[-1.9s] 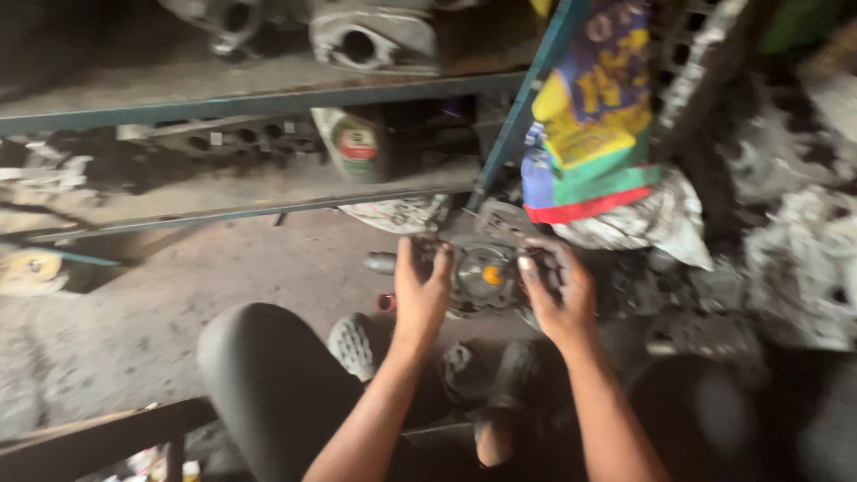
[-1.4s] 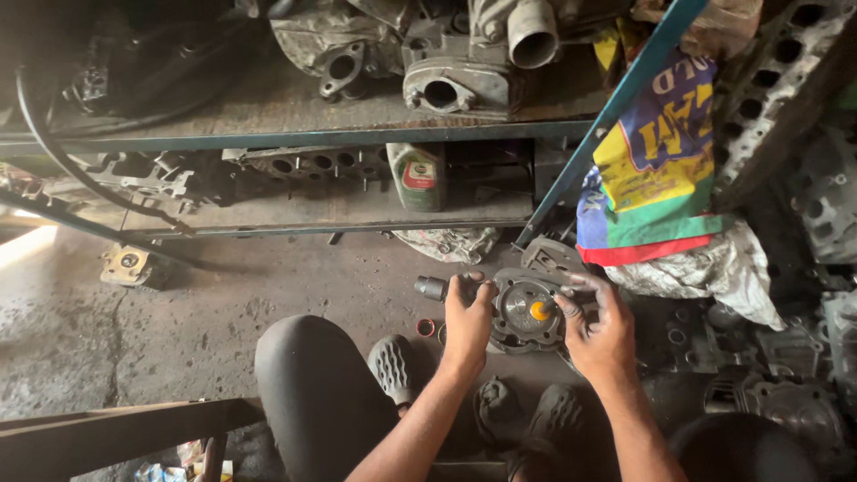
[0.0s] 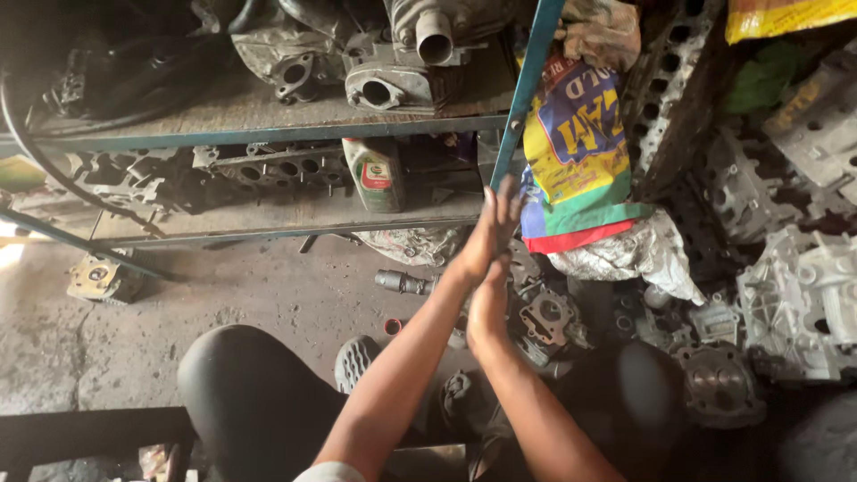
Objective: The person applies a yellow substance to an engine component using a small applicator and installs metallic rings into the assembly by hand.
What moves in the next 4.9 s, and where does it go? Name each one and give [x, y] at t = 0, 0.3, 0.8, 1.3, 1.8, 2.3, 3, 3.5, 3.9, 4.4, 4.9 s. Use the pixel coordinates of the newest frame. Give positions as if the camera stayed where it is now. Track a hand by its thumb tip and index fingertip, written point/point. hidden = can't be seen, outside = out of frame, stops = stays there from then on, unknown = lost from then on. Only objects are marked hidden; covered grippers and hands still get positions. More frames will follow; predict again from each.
valve lapping stick with orange suction cup: [498, 254] [513, 272] [512, 270] [513, 270] hidden hidden [500, 275] [501, 273] [495, 268] [496, 281] [493, 267]
left hand: [489, 193]/[514, 178] [514, 264]/[503, 222] [525, 270]/[507, 221] [525, 261]/[508, 218] [486, 206]/[507, 195] [497, 194]/[515, 177] [443, 301]/[431, 287] [465, 344]/[444, 297] [464, 352]/[444, 301] stops
right hand: [509, 247]/[511, 239] [557, 213]/[555, 199] [555, 220]/[549, 211] [545, 234]/[538, 225] [523, 243]/[521, 238] [520, 250]/[514, 239] [497, 254]/[493, 243] [504, 260]/[515, 255] [509, 261]/[499, 258] [500, 267]/[496, 266] [510, 252]/[508, 241]

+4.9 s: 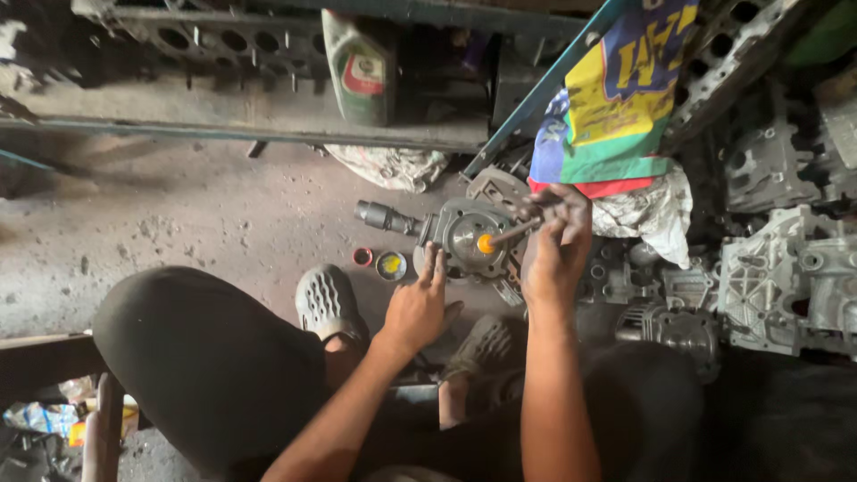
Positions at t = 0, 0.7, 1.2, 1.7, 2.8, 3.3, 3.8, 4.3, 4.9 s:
valve lapping stick with orange suction cup: [518, 230] [518, 239] [554, 229] [525, 238] [526, 242] [526, 242] [520, 247] [522, 241] [514, 244]
left hand: [459, 310]/[436, 250] [457, 303]/[436, 247] [547, 235]/[547, 214] [522, 226]/[522, 218] [370, 170]/[409, 175] [365, 175]/[402, 177] [348, 183]/[389, 180] [331, 178]/[370, 178] [403, 299]/[393, 300]
right hand: [539, 213]/[537, 199] [573, 199]/[555, 232] [635, 227]/[592, 205] [629, 225]/[592, 212] [721, 245]/[684, 198] [700, 237]/[649, 191] [518, 246]/[527, 236] [525, 233]/[540, 226] [506, 227]/[526, 219]

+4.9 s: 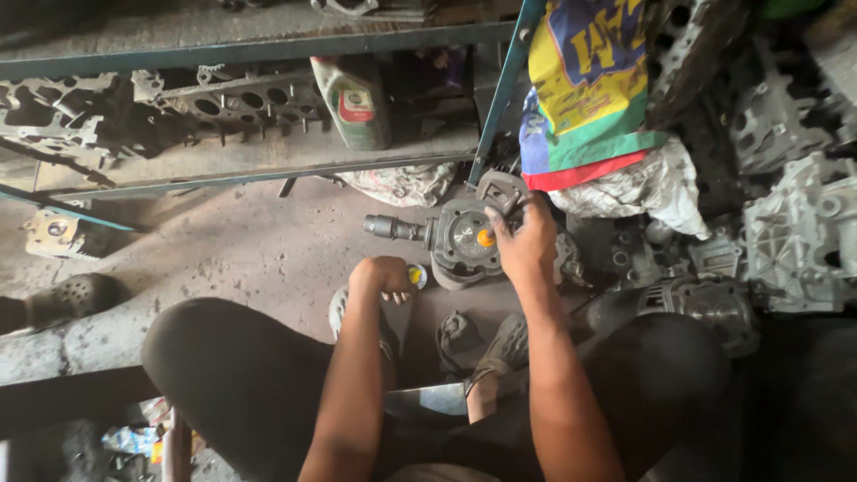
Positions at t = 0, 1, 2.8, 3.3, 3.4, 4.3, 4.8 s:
left hand: [415, 299]/[407, 302] [429, 311]/[417, 283] [415, 294]/[421, 280] [420, 292]/[420, 289] [422, 288]/[422, 288] [432, 281]/[464, 254] [446, 264]/[463, 226]
right hand: [492, 213]/[509, 203] [489, 209]/[494, 201] [485, 208]/[488, 201] [486, 209]/[489, 201] [511, 197]/[508, 186] [504, 224]/[506, 192] [482, 215]/[496, 187]

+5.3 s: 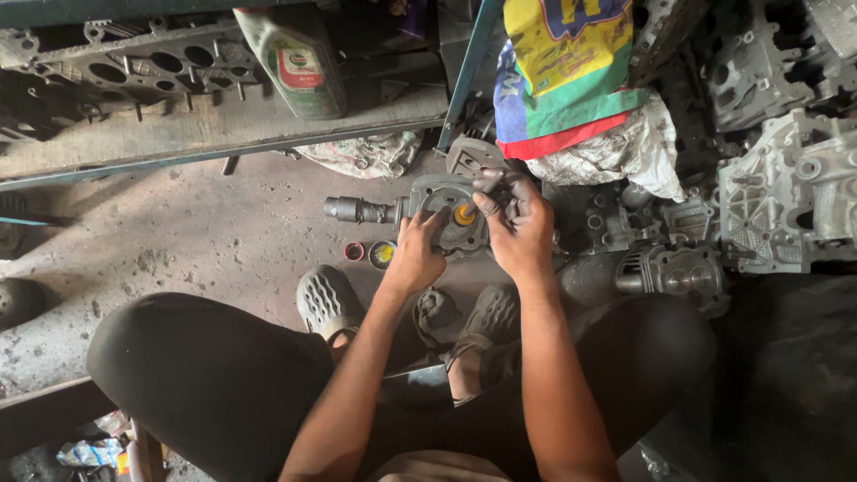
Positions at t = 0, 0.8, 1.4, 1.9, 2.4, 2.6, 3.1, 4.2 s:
valve lapping stick with orange suction cup: [482, 198] [486, 199] [485, 207] [485, 208] [501, 200] [486, 201] [475, 206] [484, 213]
left hand: [432, 255]/[448, 207] [433, 252]/[451, 203] [405, 237]/[421, 210] [447, 254]/[443, 205] [443, 253]/[448, 205] [440, 252]/[444, 199] [419, 260]/[440, 238] [425, 307]/[425, 317]
right hand: [477, 197]/[486, 177] [484, 194]/[489, 188] [472, 202]/[486, 192] [474, 198]/[481, 190] [513, 189]/[524, 168] [490, 192]/[485, 181] [475, 201]/[474, 195] [508, 158]/[508, 192]

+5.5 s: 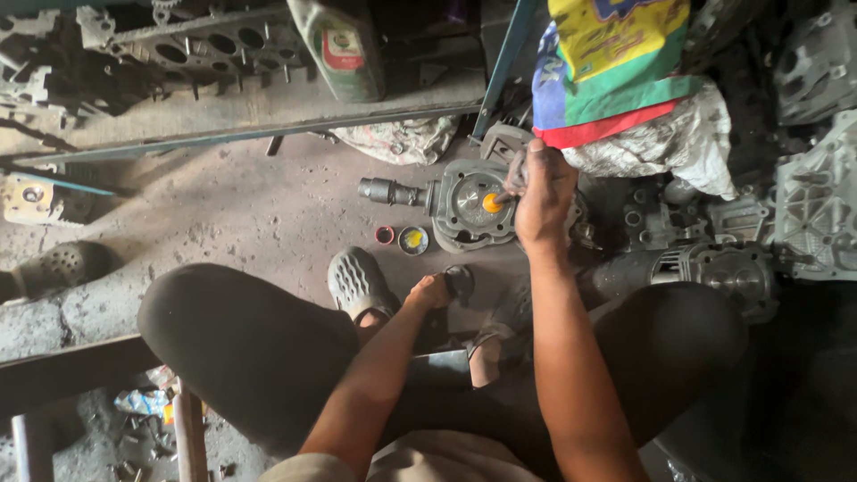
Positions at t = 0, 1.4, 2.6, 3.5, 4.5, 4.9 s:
valve lapping stick with orange suction cup: [512, 194] [528, 183] [517, 173] [515, 178] [526, 173] [530, 171]
left hand: [453, 295]/[444, 287] [523, 174]/[528, 164] [481, 145]/[470, 142] [468, 166]/[465, 159] [471, 176]/[468, 155] [472, 178]/[471, 156]
right hand: [540, 143]/[529, 178] [653, 140]/[602, 135] [532, 151]/[531, 148] [506, 164]/[527, 148] [540, 146]/[550, 144] [549, 140]/[556, 143]

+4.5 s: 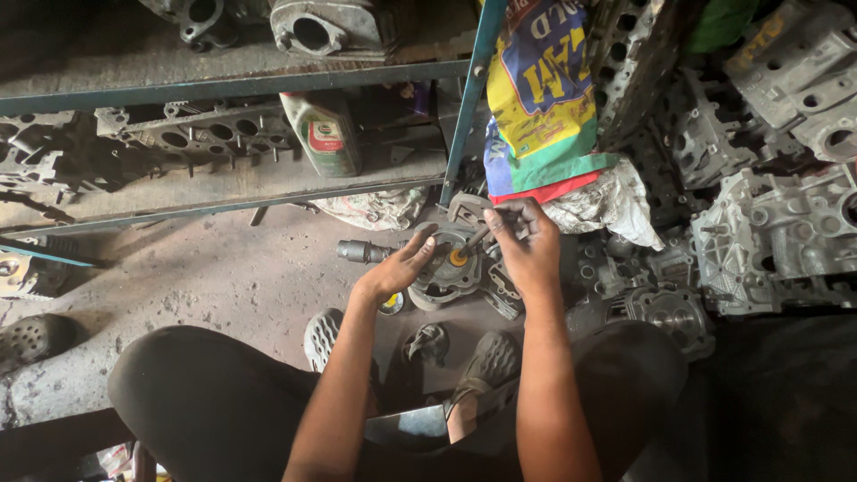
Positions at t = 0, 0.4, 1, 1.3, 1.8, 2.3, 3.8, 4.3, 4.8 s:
valve lapping stick with orange suction cup: [478, 237] [481, 235] [472, 240] [471, 244] [473, 244] [470, 241] [482, 256] stops
dark greasy rag: [427, 345] [427, 345] [427, 345] [427, 345] [429, 350] [431, 354] [444, 362] stops
left hand: [434, 242]/[432, 225] [435, 244]/[434, 225] [397, 216]/[427, 223] [391, 211]/[424, 223] [451, 356]/[445, 353] [429, 344]/[428, 339] [441, 345]/[423, 331] [441, 342]/[434, 344] [444, 344]/[431, 341]
right hand: [487, 215]/[495, 214] [493, 210]/[500, 212] [476, 223]/[479, 217] [468, 232]/[471, 222] [457, 235]/[475, 217] [473, 221]/[479, 216] [503, 191]/[495, 226] [495, 194]/[496, 229] [497, 193]/[493, 227]

